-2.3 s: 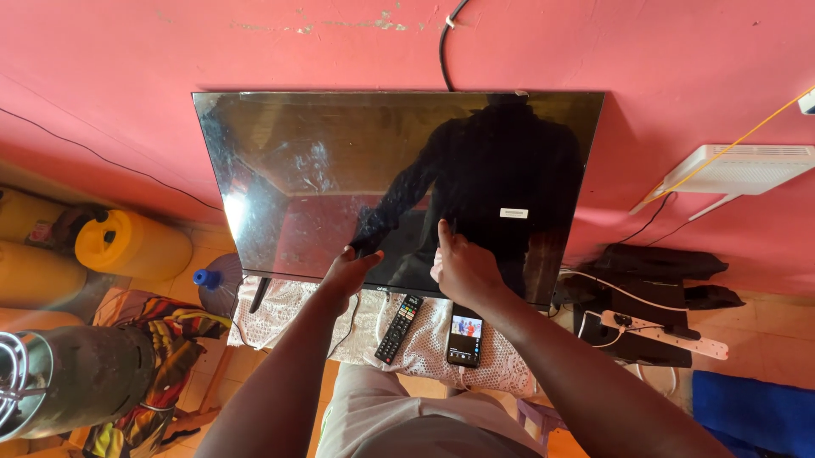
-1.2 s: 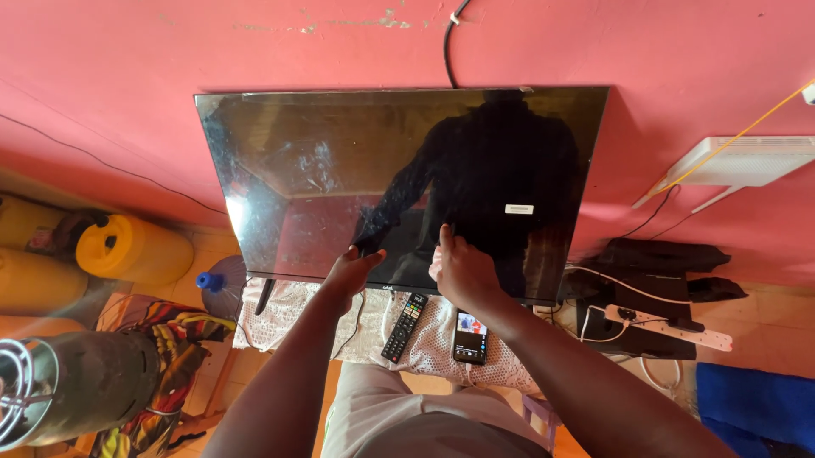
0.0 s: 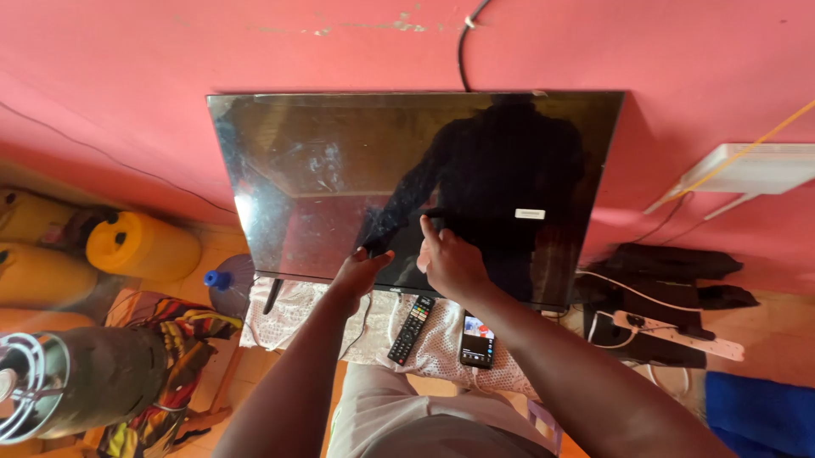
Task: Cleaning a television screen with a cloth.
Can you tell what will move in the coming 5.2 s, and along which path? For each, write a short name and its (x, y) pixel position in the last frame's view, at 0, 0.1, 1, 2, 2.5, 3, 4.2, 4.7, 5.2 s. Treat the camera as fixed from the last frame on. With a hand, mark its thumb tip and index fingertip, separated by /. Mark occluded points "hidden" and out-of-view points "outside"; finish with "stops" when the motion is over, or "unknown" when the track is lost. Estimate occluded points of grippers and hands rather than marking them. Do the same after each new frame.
small white cloth: (423, 251) (417, 262) (429, 204) (420, 228) (423, 242) (426, 234) (447, 211) (470, 194) (441, 256)
left hand: (389, 255)/(383, 252) (389, 257)/(382, 252) (388, 258)/(381, 254) (385, 258)/(381, 254) (386, 257)/(381, 252) (386, 257)/(382, 254) (384, 255)/(369, 248) (383, 265)/(358, 244) (382, 266)/(360, 249)
right hand: (434, 264)/(425, 218) (433, 268)/(420, 225) (438, 208)/(433, 197) (424, 228)/(425, 230) (425, 246)/(422, 242) (428, 240)/(428, 239) (457, 213)/(453, 211) (478, 197)/(475, 194) (442, 256)/(444, 256)

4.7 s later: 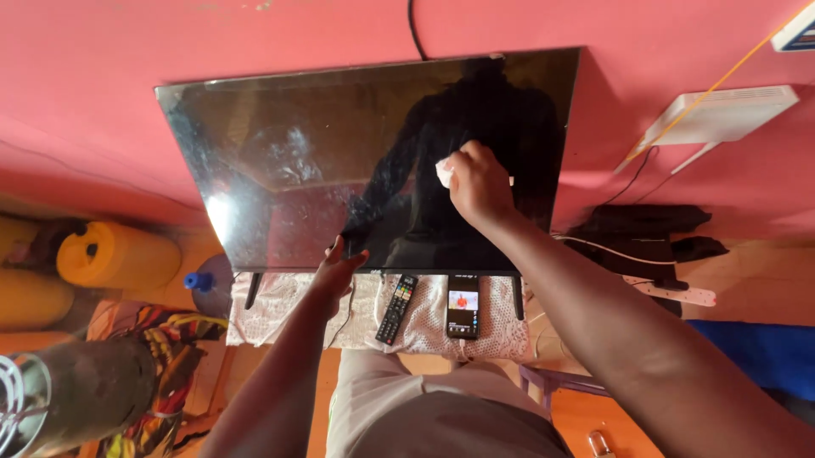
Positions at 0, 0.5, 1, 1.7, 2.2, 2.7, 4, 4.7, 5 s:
small white cloth: (444, 173) (423, 240) (404, 255) (392, 257) (373, 264) (370, 246) (461, 191) (465, 188) (463, 245)
left hand: (366, 255)/(339, 237) (365, 257)/(341, 242) (362, 262)/(341, 248) (359, 263)/(339, 250) (348, 260)/(336, 251) (354, 269)/(339, 251) (382, 256)/(350, 238) (381, 259)/(350, 238) (406, 255)/(369, 233)
right hand: (453, 176)/(449, 173) (424, 240)/(426, 239) (407, 248)/(407, 253) (390, 257)/(397, 257) (376, 266)/(382, 264) (374, 247)/(380, 247) (472, 190)/(468, 183) (475, 188)/(470, 183) (474, 248)/(467, 245)

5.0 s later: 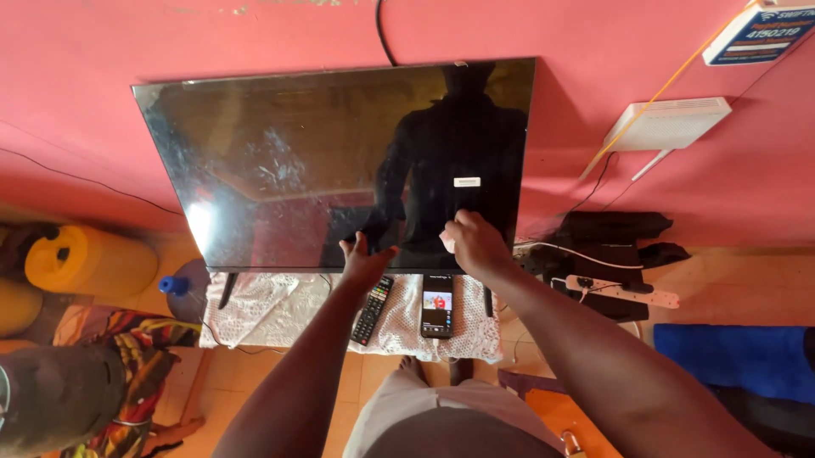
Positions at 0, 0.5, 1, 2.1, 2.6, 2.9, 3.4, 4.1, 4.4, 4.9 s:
small white cloth: (448, 238) (471, 202) (498, 161) (476, 205) (458, 239) (471, 239) (467, 237) (457, 227) stops
left hand: (394, 249)/(359, 229) (401, 246)/(364, 233) (397, 249)/(363, 235) (393, 247)/(359, 232) (405, 237)/(394, 232) (464, 235)/(458, 215) (454, 230)/(452, 228) (453, 231)/(450, 226) (447, 222)/(445, 216) (438, 212)/(444, 216)
right hand: (459, 240)/(453, 237) (482, 206)/(479, 201) (510, 159)/(506, 152) (486, 215)/(480, 202) (462, 231)/(460, 228) (473, 227)/(470, 228) (469, 221)/(458, 225) (469, 216)/(464, 222) (471, 212)/(472, 223) (470, 217)/(467, 209)

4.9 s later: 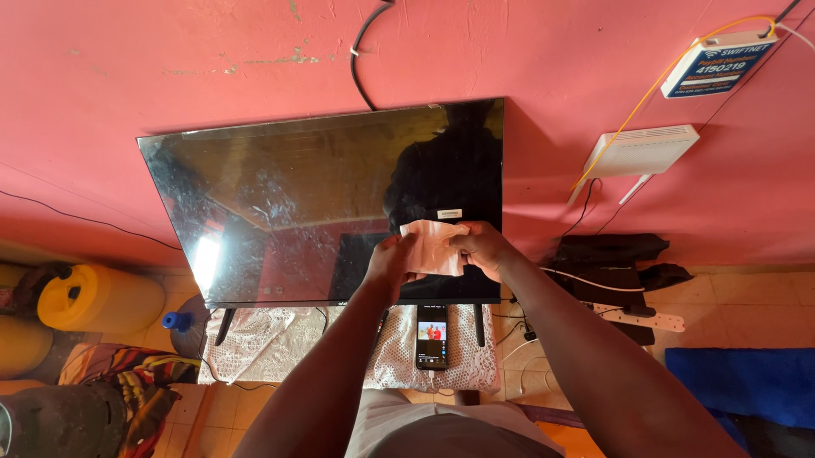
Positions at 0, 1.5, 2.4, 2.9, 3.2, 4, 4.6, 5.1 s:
small white cloth: (433, 248) (451, 173) (450, 232) (449, 190) (425, 262) (435, 270) stops
left hand: (414, 236)/(422, 240) (370, 285)/(353, 287) (372, 277)/(364, 281) stops
right hand: (445, 241)/(443, 233) (469, 180)/(454, 167) (467, 242)/(453, 232) (462, 200)/(449, 188) (438, 267)/(428, 258) (450, 275)/(435, 245) stops

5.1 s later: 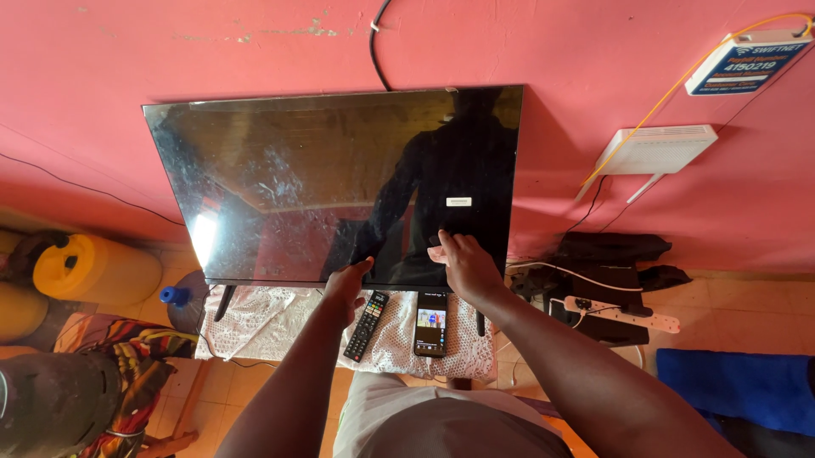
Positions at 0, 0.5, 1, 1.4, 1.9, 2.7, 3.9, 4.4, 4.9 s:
small white cloth: (437, 254) (437, 252) (437, 255) (438, 253) (438, 253) (443, 232) (414, 252) (409, 188) (403, 207)
right hand: (452, 262)/(442, 230) (455, 260)/(442, 225) (455, 260)/(441, 231) (454, 260)/(441, 232) (452, 260)/(441, 229) (455, 240)/(454, 238) (420, 253)/(408, 248) (421, 194)/(413, 189) (409, 213)/(404, 212)

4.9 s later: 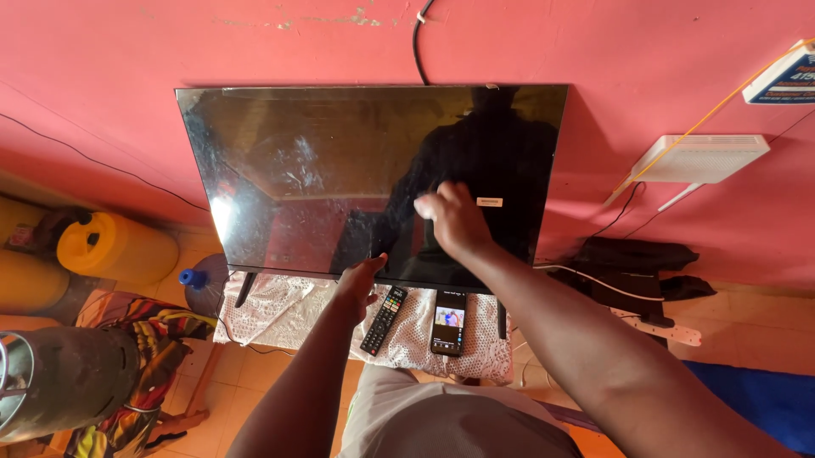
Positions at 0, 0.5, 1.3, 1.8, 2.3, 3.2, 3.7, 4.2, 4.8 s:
small white cloth: (424, 206) (421, 258) (428, 266) (428, 265) (425, 264) (425, 263) (416, 274) (414, 263) (400, 283)
left hand: (382, 256)/(382, 258) (381, 257)/(378, 258) (380, 257)/(376, 260) (380, 257)/(378, 259) (379, 257)/(377, 261) (381, 261)/(376, 262) (399, 298)/(378, 269) (400, 302)/(379, 270) (401, 307)/(369, 275)
right hand: (430, 212)/(425, 211) (424, 258)/(424, 260) (446, 270)/(425, 247) (447, 269)/(424, 246) (442, 265)/(427, 252) (427, 265)/(432, 269) (423, 280)/(417, 275) (426, 265)/(427, 266) (409, 288)/(408, 286)

